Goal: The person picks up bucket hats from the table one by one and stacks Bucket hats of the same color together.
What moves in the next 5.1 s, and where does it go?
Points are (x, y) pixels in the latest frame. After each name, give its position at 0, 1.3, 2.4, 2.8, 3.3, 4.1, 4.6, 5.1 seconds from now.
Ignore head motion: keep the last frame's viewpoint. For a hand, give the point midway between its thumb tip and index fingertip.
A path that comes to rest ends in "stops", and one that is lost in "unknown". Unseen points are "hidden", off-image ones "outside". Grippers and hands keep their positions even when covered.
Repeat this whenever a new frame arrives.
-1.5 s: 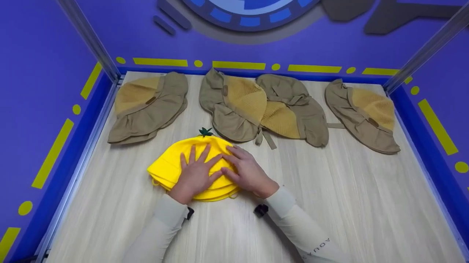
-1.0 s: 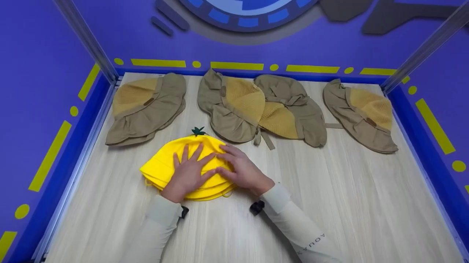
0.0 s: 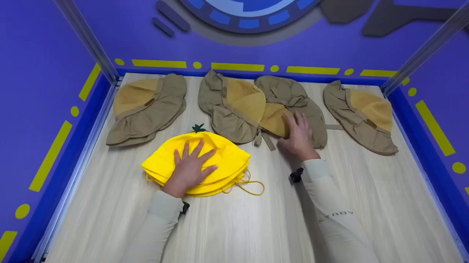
khaki bucket hat with knit crown: (290, 110) (319, 106) (326, 121) (316, 148) (312, 156) (306, 164) stops
left hand: (219, 161) (218, 161) (244, 134) (270, 137) (271, 153) (272, 153) (269, 150) (284, 150)
right hand: (284, 130) (352, 106) (368, 102) (349, 120) (341, 133) (332, 146) (331, 149) (341, 141)

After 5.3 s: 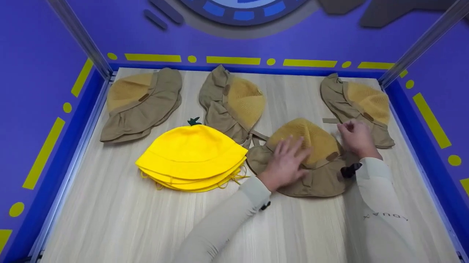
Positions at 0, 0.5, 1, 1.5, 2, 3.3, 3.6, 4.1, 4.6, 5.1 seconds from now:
khaki bucket hat with knit crown: (357, 109) (357, 109) (351, 106) (355, 110) (354, 112) (360, 101) (348, 102) (326, 128) (315, 142) (314, 142)
right hand: (342, 130) (374, 125) (376, 131) (374, 136) (380, 128) (381, 101) (375, 114) (367, 144) (363, 148) (354, 136)

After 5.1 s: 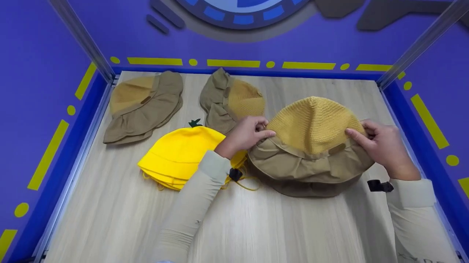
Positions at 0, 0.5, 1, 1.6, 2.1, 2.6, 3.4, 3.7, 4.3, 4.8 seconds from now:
khaki bucket hat with knit crown: (311, 142) (316, 152) (312, 153) (309, 152) (313, 146) (311, 147) (307, 141) (315, 143) stops
khaki bucket hat with knit crown and ribbon: (232, 102) (232, 102) (232, 102) (232, 102) (232, 102) (232, 102) (233, 102) (232, 98) (239, 85) (256, 94)
left hand: (271, 136) (273, 148) (274, 151) (275, 149) (274, 143) (263, 124) (254, 115) (246, 109) (236, 94) (239, 95)
right hand: (352, 136) (340, 148) (336, 153) (331, 145) (292, 150) (289, 154) (287, 142) unknown

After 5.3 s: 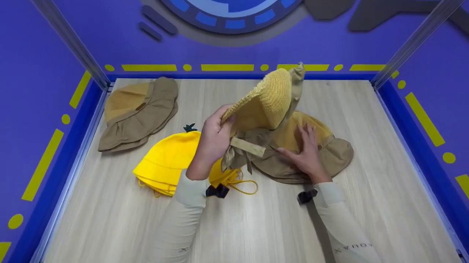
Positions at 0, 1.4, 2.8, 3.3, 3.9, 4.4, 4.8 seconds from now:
khaki bucket hat with knit crown and ribbon: (264, 111) hidden (243, 114) (257, 123) (294, 128) (303, 141) (301, 142)
left hand: (242, 114) (252, 137) (229, 146) (227, 142) (249, 137) (256, 139) (255, 144)

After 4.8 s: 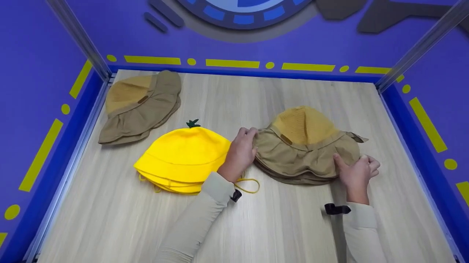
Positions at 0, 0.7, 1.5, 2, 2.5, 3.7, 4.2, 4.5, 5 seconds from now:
khaki bucket hat with knit crown: (141, 106) (141, 106) (141, 106) (141, 106) (143, 106) (153, 96) (187, 82) (221, 90) (260, 115)
left hand: (259, 143) (260, 148) (234, 131) (152, 115) (119, 119) (134, 104) (157, 97) (182, 103) (214, 123)
right hand: (348, 159) (338, 141) (286, 147) (288, 141) (288, 142) unknown

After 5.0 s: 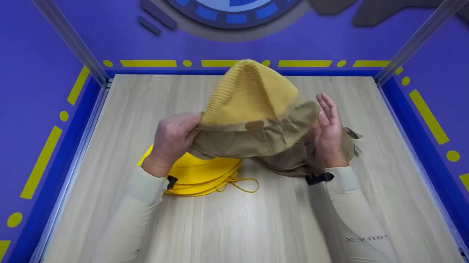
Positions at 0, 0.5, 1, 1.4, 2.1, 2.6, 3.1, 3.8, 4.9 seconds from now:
stack of yellow bucket hats: (193, 171) (193, 171) (193, 171) (193, 171) (193, 171) (193, 171) (188, 158) (194, 126) (193, 122)
khaki bucket hat with knit crown: (252, 115) (267, 121) (296, 121) (310, 130) (304, 135) (302, 134) (302, 135) (299, 120) (299, 118)
left hand: (208, 125) (220, 127) (241, 118) (263, 128) (265, 144) (256, 142) (210, 158) (211, 129) (210, 122)
right hand: (322, 106) (327, 119) (358, 115) (369, 124) (355, 134) (350, 123) (288, 147) (283, 130) (283, 127)

